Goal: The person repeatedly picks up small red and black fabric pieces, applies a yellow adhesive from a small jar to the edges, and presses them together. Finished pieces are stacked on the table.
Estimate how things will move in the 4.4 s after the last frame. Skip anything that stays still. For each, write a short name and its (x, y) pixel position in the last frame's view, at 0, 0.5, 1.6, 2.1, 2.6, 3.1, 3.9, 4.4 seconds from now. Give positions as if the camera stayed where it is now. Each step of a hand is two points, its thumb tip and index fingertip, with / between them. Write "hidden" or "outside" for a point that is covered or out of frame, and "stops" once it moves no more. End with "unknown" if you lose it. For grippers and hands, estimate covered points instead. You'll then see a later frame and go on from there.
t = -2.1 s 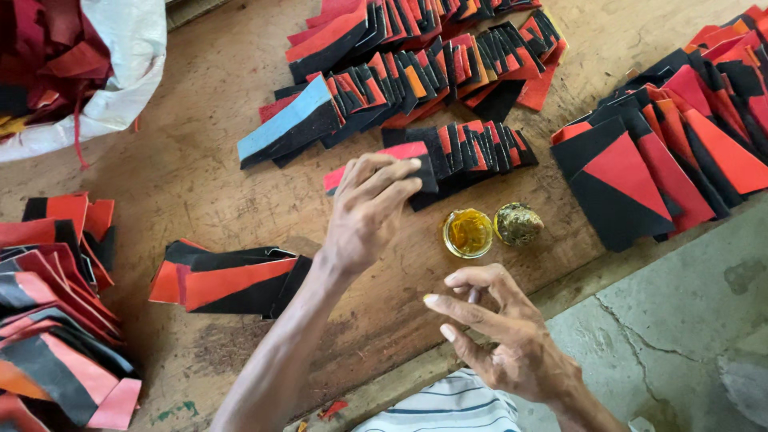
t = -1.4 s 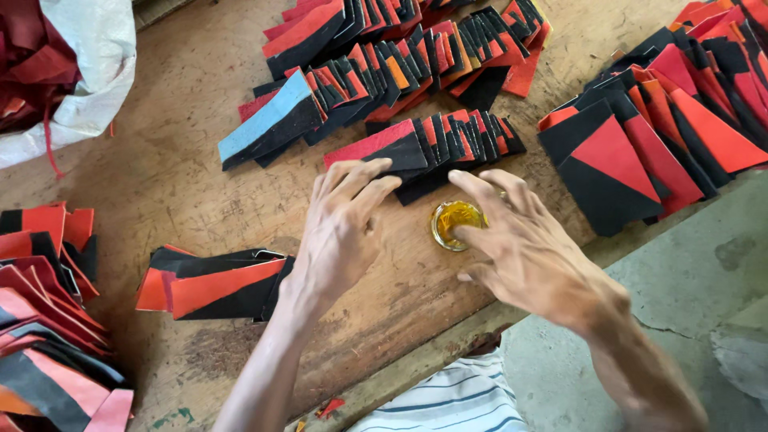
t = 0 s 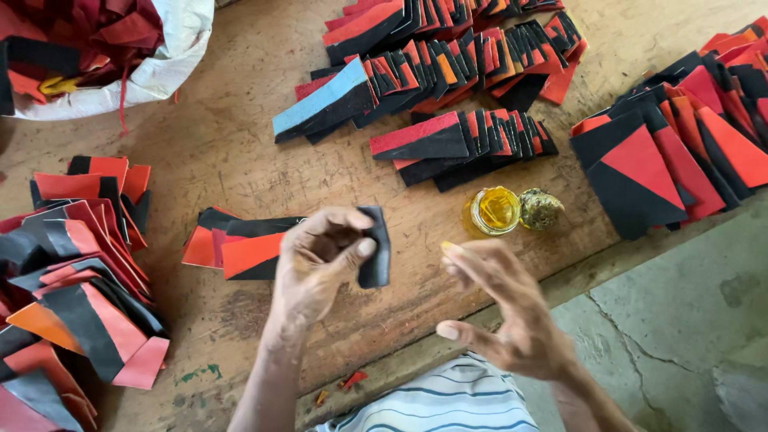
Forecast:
small narrow black fabric piece: (374, 247) (400, 258) (405, 240) (409, 243) (414, 252) (420, 261) (410, 238) (416, 248)
left hand: (371, 246)/(364, 223) (395, 263)/(398, 226) (399, 253)/(399, 213) (401, 253)/(403, 216) (405, 268)/(410, 219) (410, 275)/(419, 225) (404, 262)/(406, 201) (408, 271)/(413, 211)
right hand: (438, 328)/(446, 247) (413, 325)/(416, 222) (506, 272)/(499, 226) (523, 275)/(517, 233) (486, 341)/(505, 256) (436, 327)/(439, 230) (427, 342)/(421, 288) (436, 287)/(434, 233)

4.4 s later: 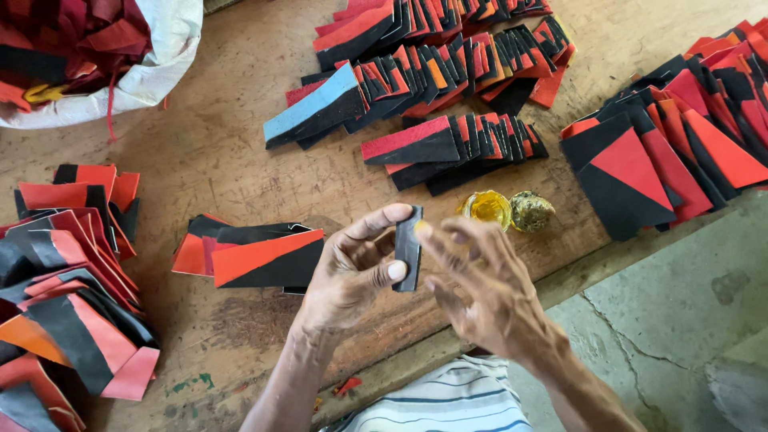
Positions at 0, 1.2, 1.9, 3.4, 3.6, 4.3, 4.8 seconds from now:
small narrow black fabric piece: (408, 248) (433, 159) (433, 143) stops
orange-red and black diagonal fabric panel: (269, 260) (269, 260) (269, 260) (275, 255) (284, 258) (359, 264) (353, 249)
left hand: (401, 272)/(404, 212) (418, 178)/(432, 166) (407, 168)/(431, 145) (312, 265)/(310, 259) (308, 259)/(301, 244) (376, 244)/(368, 223) (371, 224)/(357, 203)
right hand: (429, 287)/(426, 233) (459, 326)/(445, 275) (504, 268)/(505, 222) (506, 297)/(530, 247) (459, 327)/(461, 264) (407, 334)/(405, 264) (402, 334)/(395, 300)

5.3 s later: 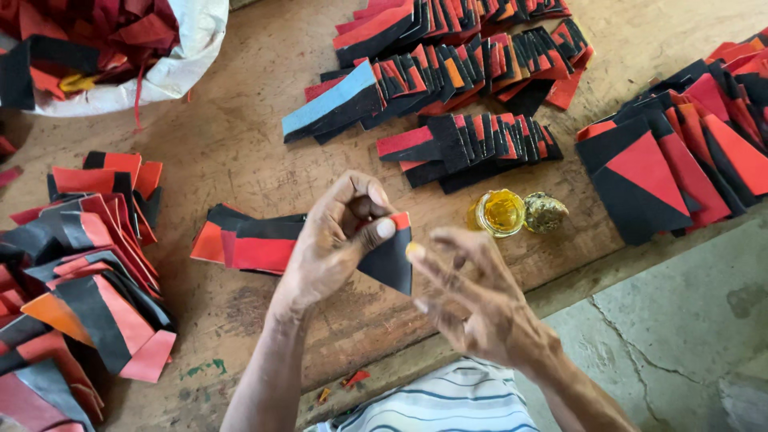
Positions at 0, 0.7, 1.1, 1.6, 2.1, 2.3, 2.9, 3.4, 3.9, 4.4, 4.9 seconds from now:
orange-red and black diagonal fabric panel: (376, 250) (382, 259) (376, 217) (423, 150) (420, 157) (426, 149) (418, 157) stops
small pinkish-red fabric piece: hidden hidden hidden (325, 241) (325, 241) (325, 241) (325, 241) (325, 241) (325, 247) (346, 237) (387, 258)
small glass jar of yellow adhesive: (499, 212) (499, 212) (499, 212) (499, 212) (499, 212) (499, 212) (470, 214) (460, 218) stops
left hand: (394, 226)/(383, 203) (401, 233)/(390, 206) (386, 200)/(378, 178) (431, 187)/(455, 149) (434, 188)/(456, 153) (426, 196)/(456, 159) (326, 257)/(324, 213) (316, 256)/(329, 218) (310, 258)/(330, 222) (341, 248)/(336, 230) (383, 269)/(385, 233)
right hand: (416, 310)/(416, 260) (421, 295)/(425, 229) (430, 357)/(418, 311) (465, 324)/(456, 281) (472, 314)/(465, 271) (474, 308)/(478, 264) (453, 245)/(518, 161) (448, 262)/(512, 163) (455, 268)/(456, 225) (488, 270)/(476, 224) (430, 339)/(440, 254)

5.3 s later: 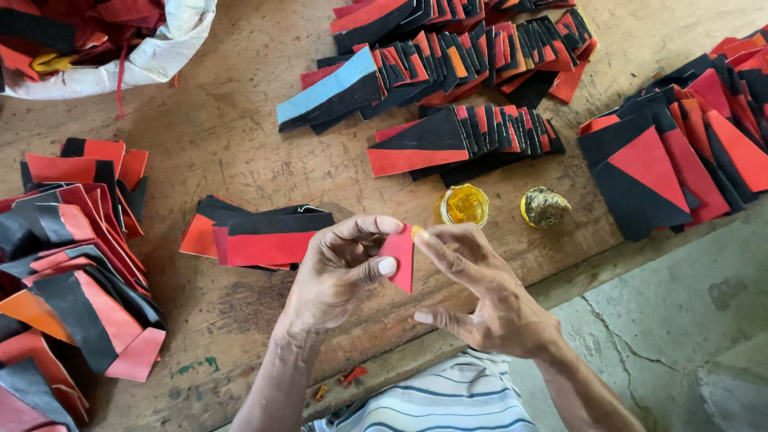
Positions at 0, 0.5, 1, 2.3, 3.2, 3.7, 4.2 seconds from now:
small pinkish-red fabric piece: (398, 257) (394, 246) (402, 259) (398, 241) (452, 133) (441, 139) (441, 139)
left hand: (392, 266)/(397, 229) (391, 254)/(391, 218) (396, 269)/(399, 229) (389, 251)/(392, 213) (427, 160)/(450, 151) (327, 211)/(341, 189) (306, 241)/(315, 228)
right hand: (420, 326)/(419, 240) (414, 316)/(405, 281) (417, 288)/(422, 228) (424, 346)/(402, 306) (494, 271)/(497, 220) (479, 260)/(476, 222) (547, 266)/(598, 213)

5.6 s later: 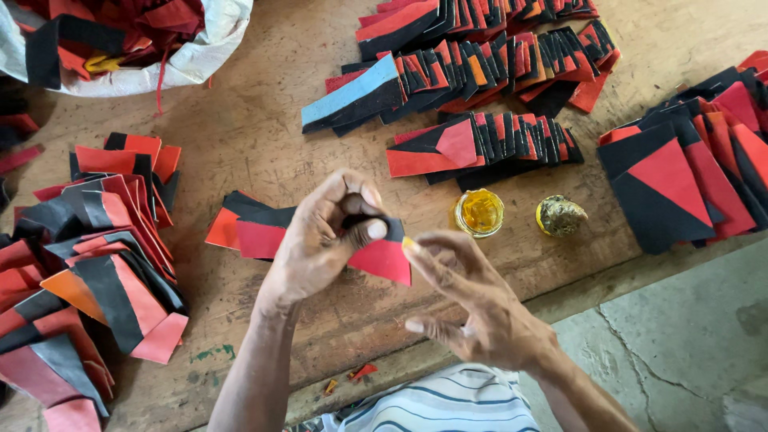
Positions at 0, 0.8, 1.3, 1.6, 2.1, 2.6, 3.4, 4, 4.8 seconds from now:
crimson fabric strip with black border: (370, 250) (377, 253) (377, 248) (370, 241) (382, 166) (430, 139) (424, 148) stops
black fabric piece with pale edge: (331, 236) (331, 236) (331, 236) (331, 236) (331, 236) (331, 236) (331, 236) (357, 234) (420, 254)
small stack of orange, crimson and black fabric: (235, 223) (235, 223) (235, 223) (235, 223) (235, 223) (235, 223) (235, 223) (253, 232) (318, 241)
left hand: (384, 229)/(374, 204) (390, 233)/(380, 205) (387, 227)/(377, 199) (383, 221)/(369, 195) (397, 187)/(414, 170) (452, 175)/(466, 152) (337, 223)/(307, 167) (352, 238)/(306, 204) (410, 261)/(409, 219)
right hand: (414, 331)/(410, 252) (411, 313)/(414, 247) (410, 313)/(411, 238) (411, 344)/(410, 271) (462, 331)/(453, 289) (487, 315)/(483, 272) (465, 240)/(539, 145) (459, 227)/(514, 149) (483, 272)/(483, 231)

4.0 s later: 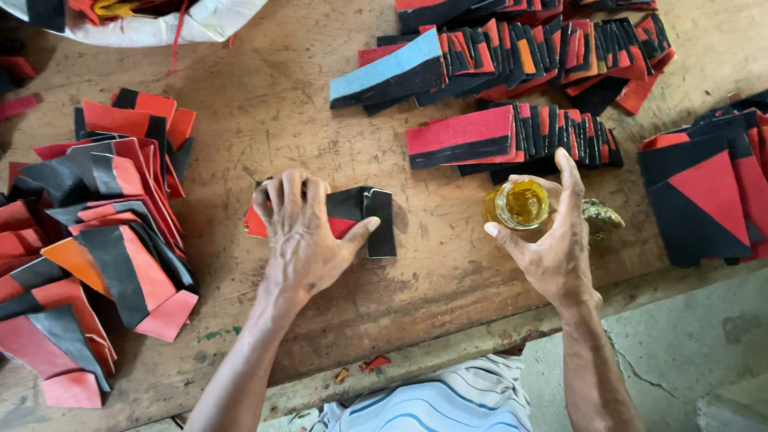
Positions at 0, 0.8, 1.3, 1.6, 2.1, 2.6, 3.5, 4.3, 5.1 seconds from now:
black fabric piece with pale edge: (380, 223) (449, 252) (449, 252) (453, 253) (461, 254) (464, 268) (450, 234) (455, 240) (466, 246)
small glass jar of yellow adhesive: (520, 204) (525, 222) stops
small stack of orange, crimson and black fabric: (269, 211) (342, 230) stops
left hand: (375, 227)/(328, 186) (435, 257)/(439, 214) (421, 258)/(451, 217) (424, 252)/(451, 211) (448, 240)/(449, 227) (459, 274)/(467, 231) (448, 261)/(443, 189) (455, 261)/(455, 203) (459, 271)/(464, 204)
right hand: (489, 226)/(563, 151) (513, 277)/(517, 234) (544, 277)/(546, 229) (552, 280)/(554, 233) (588, 347)/(639, 289) (471, 329)/(504, 234) (460, 341)/(464, 290) (532, 266)/(524, 231) (561, 307)/(603, 239)

